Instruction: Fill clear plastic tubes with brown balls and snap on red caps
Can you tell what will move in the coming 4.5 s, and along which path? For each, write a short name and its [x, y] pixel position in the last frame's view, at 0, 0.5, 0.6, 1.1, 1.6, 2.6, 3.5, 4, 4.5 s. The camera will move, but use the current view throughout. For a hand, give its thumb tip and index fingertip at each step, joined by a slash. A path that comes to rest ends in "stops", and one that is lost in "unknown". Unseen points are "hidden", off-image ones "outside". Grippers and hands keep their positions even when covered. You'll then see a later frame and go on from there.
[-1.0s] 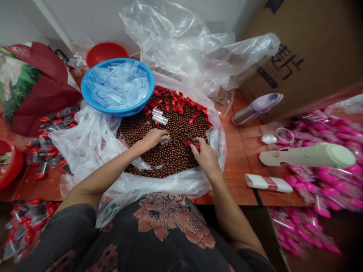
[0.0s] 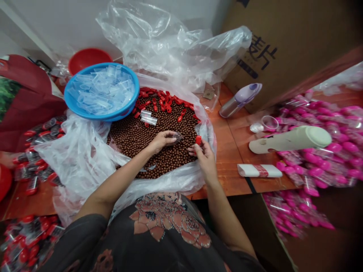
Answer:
clear plastic tube: [178, 138] [177, 148] [177, 150] [175, 153] [178, 156] [167, 163] [158, 165] [123, 154] hidden
red cap: [199, 141] [195, 145] [196, 146] [190, 153] [183, 145] [170, 150] [159, 156] [122, 146] hidden
left hand: [178, 140]/[177, 135] [175, 152]/[178, 144] [175, 154]/[178, 146] [173, 156]/[175, 148] [176, 159]/[178, 150] [168, 147]/[176, 152] [155, 147]/[164, 153] [119, 142]/[125, 140] [60, 120]/[59, 112]
right hand: [195, 144]/[196, 139] [195, 144]/[200, 137] [196, 144]/[200, 136] [189, 149]/[194, 143] [189, 148]/[191, 142] [166, 168]/[168, 153] [156, 170]/[158, 152] [148, 168]/[145, 144] [155, 127]/[154, 118]

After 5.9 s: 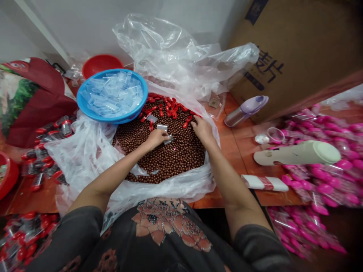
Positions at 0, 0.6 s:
clear plastic tube: [168, 140] [180, 138]
left hand: [170, 138]/[169, 138] [181, 138]/[179, 136]
right hand: [193, 122]/[192, 116] [184, 123]/[186, 125]

